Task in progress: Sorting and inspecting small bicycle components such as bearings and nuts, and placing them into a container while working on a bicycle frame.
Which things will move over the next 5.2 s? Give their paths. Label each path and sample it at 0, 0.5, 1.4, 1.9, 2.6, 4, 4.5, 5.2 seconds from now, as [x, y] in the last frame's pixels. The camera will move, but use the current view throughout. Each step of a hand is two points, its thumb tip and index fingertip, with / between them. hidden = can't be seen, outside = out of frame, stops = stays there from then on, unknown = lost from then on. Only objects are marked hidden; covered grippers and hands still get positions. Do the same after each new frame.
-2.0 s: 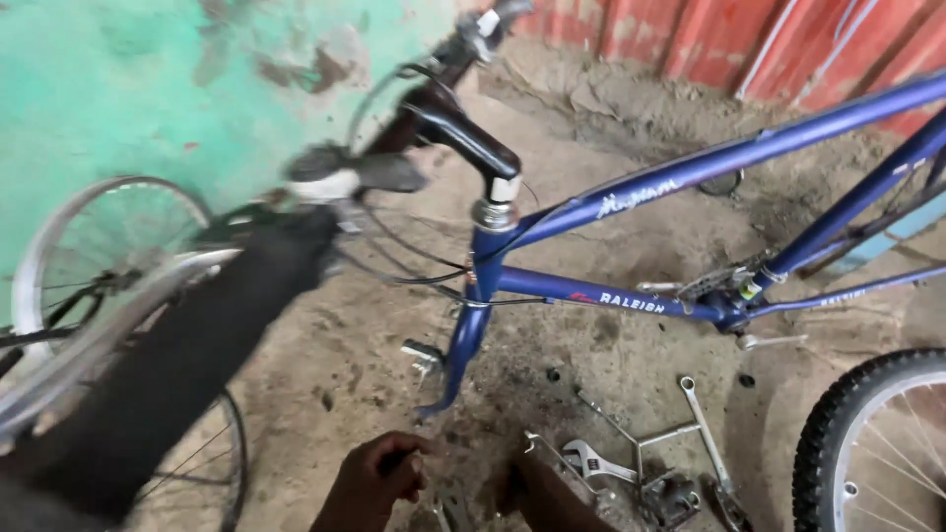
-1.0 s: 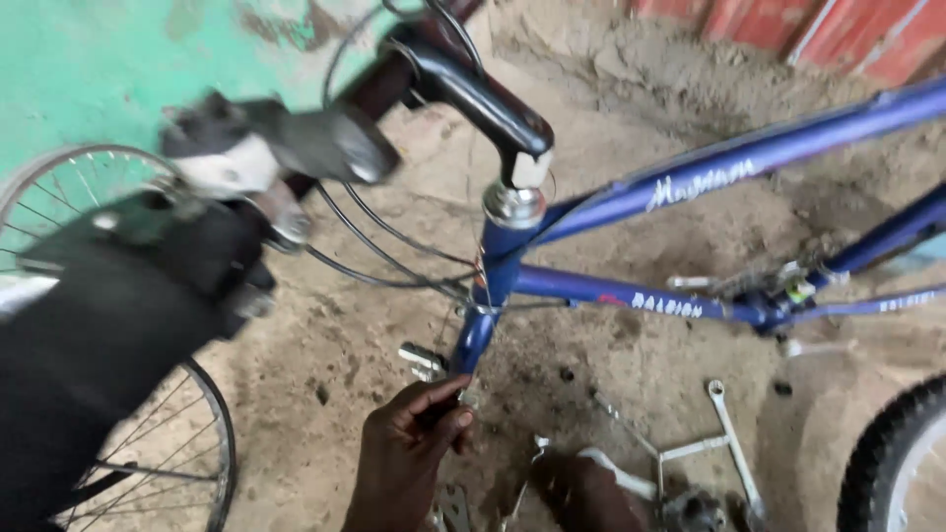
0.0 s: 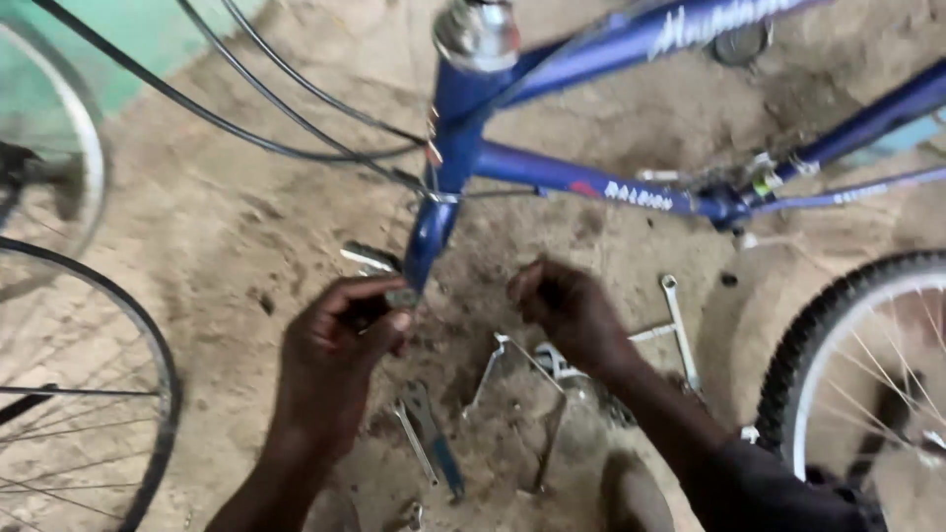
small metal cable clamp: [401, 299] [440, 348] [464, 369] [458, 370] [467, 386] [473, 380] stops
left hand: [404, 326]/[400, 288] [447, 377]/[442, 343] [470, 398]/[467, 360] [463, 400]/[462, 361] [470, 410]/[470, 381] [470, 399]/[472, 365] [474, 407]/[463, 385] [475, 406]/[462, 384]
right hand: [523, 303]/[519, 300] [517, 414]/[508, 400] [508, 389]/[497, 409] [510, 397]/[513, 419] [485, 389]/[493, 385] [483, 398]/[485, 386] [483, 395]/[483, 383] [491, 397]/[502, 395]

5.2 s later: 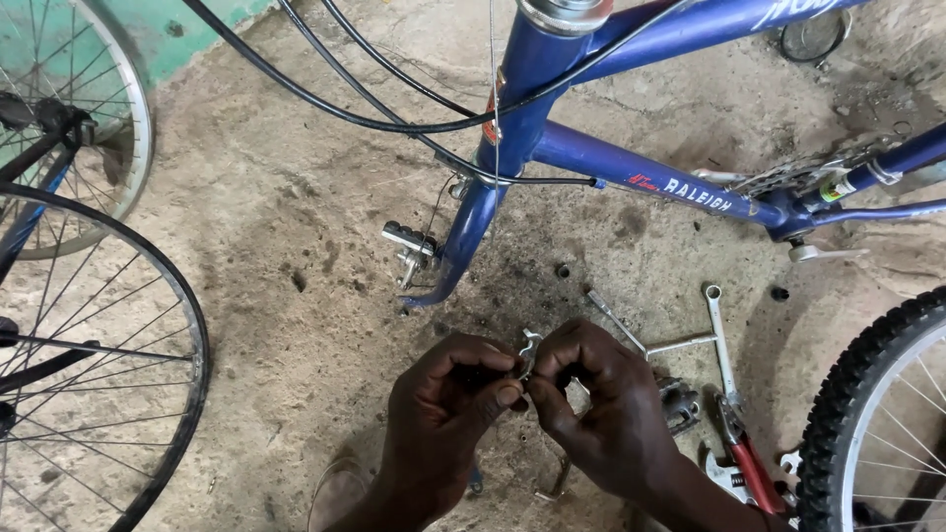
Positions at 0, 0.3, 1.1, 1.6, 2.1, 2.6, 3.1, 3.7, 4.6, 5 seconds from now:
small metal cable clamp: [522, 375] [523, 376] [492, 375] [466, 365] [484, 368] [485, 374] [488, 383] [474, 363] [440, 355] [438, 353]
left hand: [516, 399]/[504, 375] [519, 407]/[508, 383] [488, 395]/[482, 376] [463, 386]/[459, 370] [463, 378]/[464, 377] [464, 374]/[467, 385] [475, 387]/[476, 376] [460, 379]/[465, 365] [426, 367]/[429, 358] [428, 367]/[429, 355]
right hand: [532, 392]/[546, 391] [530, 393]/[543, 392] [500, 405]/[485, 397] [508, 397]/[502, 390] [487, 389]/[502, 381] [495, 380]/[499, 366] [501, 389]/[499, 370] [533, 364]/[529, 361] [558, 398]/[553, 399] [567, 362]/[565, 359]

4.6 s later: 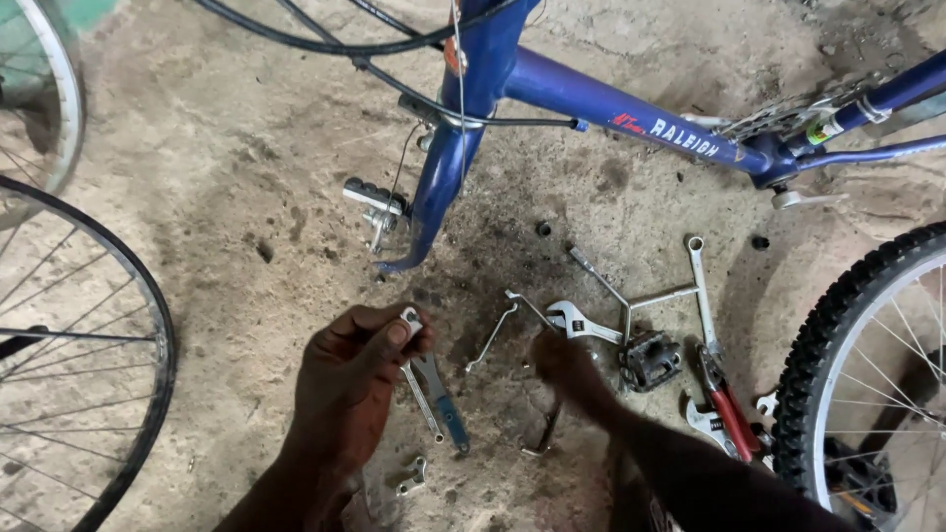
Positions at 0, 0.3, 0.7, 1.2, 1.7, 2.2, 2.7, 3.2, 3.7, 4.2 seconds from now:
small metal cable clamp: [411, 321] [408, 319] [333, 290] [301, 293] [298, 294] [302, 293] [305, 295] [309, 296] [312, 298] [320, 301]
left hand: [395, 334]/[399, 324] [398, 334]/[399, 321] [323, 314]/[323, 309] [289, 318]/[287, 309] [286, 317]/[285, 309] [292, 319]/[291, 310] [295, 319]/[292, 310] [300, 318]/[296, 310] [302, 320]/[299, 314] [309, 322]/[309, 316]
right hand: [539, 357]/[534, 358] [548, 321]/[545, 318] [546, 347]/[540, 343] [557, 337]/[553, 335] [578, 310]/[578, 313] [588, 305]/[590, 304] [589, 303]/[588, 303] [588, 303]/[590, 305] [577, 335]/[580, 326] [573, 372]/[574, 367]

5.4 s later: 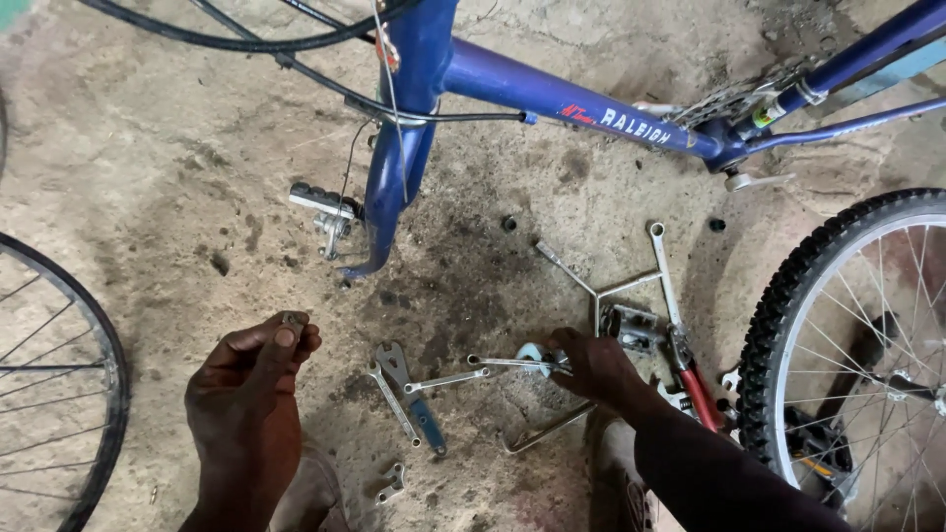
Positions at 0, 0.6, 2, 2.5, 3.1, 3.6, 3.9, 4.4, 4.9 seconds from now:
small metal cable clamp: [293, 321] [270, 320] [425, 403] [427, 407] [425, 480] [420, 475] [415, 474] hidden hidden
left hand: [281, 345]/[277, 337] [259, 348]/[253, 333] [419, 417]/[420, 399] [422, 430]/[420, 415] [443, 490]/[441, 484] [438, 486]/[438, 482] [427, 481]/[435, 482] [374, 437]/[379, 431] outside
right hand: [558, 374]/[553, 341] [601, 313]/[603, 309] [431, 416]/[436, 411] [434, 411]/[439, 418] [442, 353]/[446, 359] [444, 365]/[428, 348] [439, 367]/[432, 348] [445, 326]/[443, 330] [434, 462]/[419, 453]

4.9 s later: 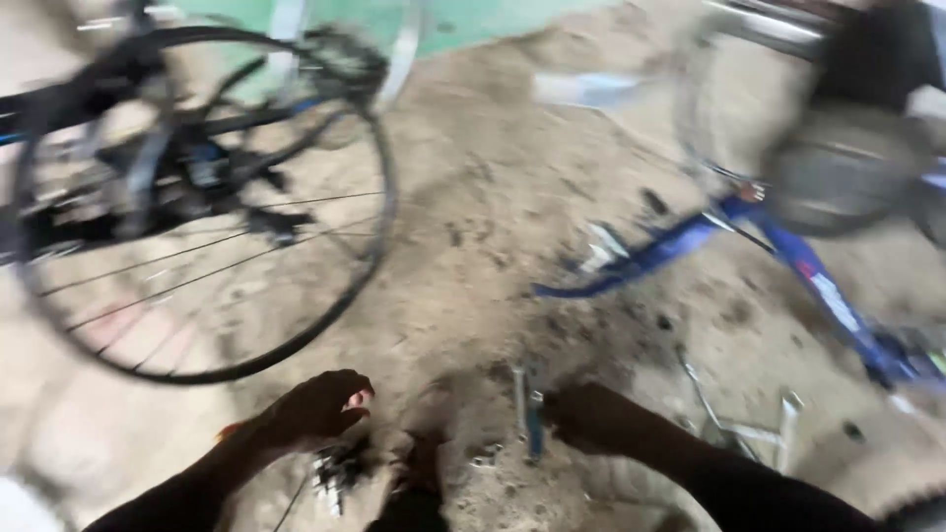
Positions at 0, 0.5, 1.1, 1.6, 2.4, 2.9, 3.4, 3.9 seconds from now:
yellow plastic jar: hidden outside outside [242, 507] [424, 355] [427, 381] [412, 336] [392, 335]
green jar lid: hidden outside outside [236, 507] [437, 344] [416, 369] [410, 333] [437, 320]
left hand: [358, 416]/[365, 398] [247, 458]/[261, 429] [218, 416]/[210, 407] [283, 505]/[286, 486] [417, 334]/[457, 342] [446, 324]/[461, 338] [426, 312]/[443, 324] [396, 312]/[416, 313]
right hand: [561, 434]/[552, 422] [418, 460]/[422, 451] [426, 440]/[423, 436] [409, 447]/[403, 432] [449, 352]/[470, 351] [436, 404]/[424, 366] [424, 361]/[435, 318] [456, 347]/[464, 312]

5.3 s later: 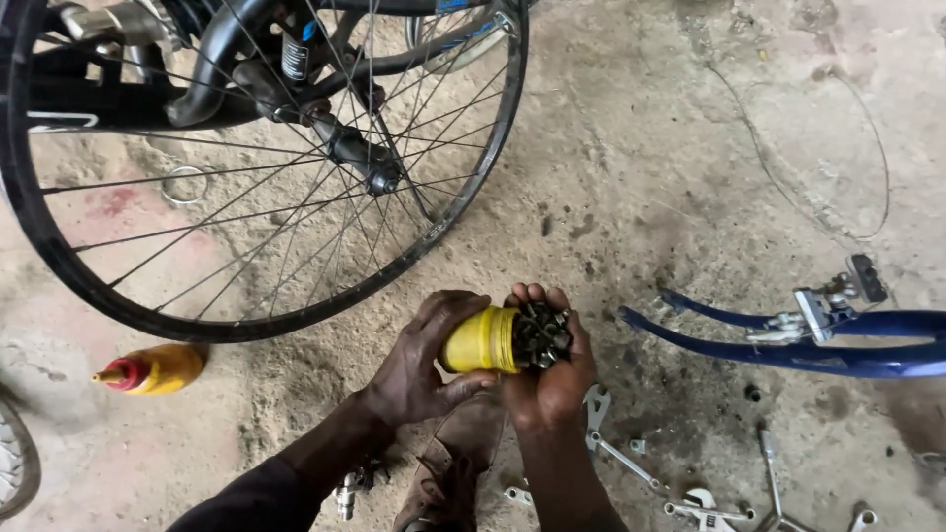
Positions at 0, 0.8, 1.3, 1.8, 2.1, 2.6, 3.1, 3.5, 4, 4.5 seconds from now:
yellow plastic jar: [480, 340] [493, 348] [512, 356] [520, 351] [540, 310] [571, 307] [474, 311] [455, 338] [451, 347] [464, 378]
handful of nuts and bolts: [541, 334] [559, 335] [569, 333] [584, 332] [617, 334] [639, 336] [588, 345] [551, 338] [520, 346] [510, 349]
left hand: [500, 377]/[487, 301] [516, 391]/[498, 311] [494, 405]/[513, 316] [536, 381]/[514, 301] [569, 347]/[534, 257] [598, 356]/[561, 249] [505, 339]/[472, 274] [481, 364]/[453, 305] [475, 373]/[451, 318] [486, 409]/[467, 351]
right hand: [573, 316]/[553, 292] [599, 314]/[573, 284] [597, 313]/[571, 287] [605, 313]/[592, 290] [630, 313]/[631, 307] [656, 313]/[653, 283] [615, 322]/[601, 321] [575, 313]/[556, 323] [552, 322]/[535, 323] [547, 323]/[513, 316]

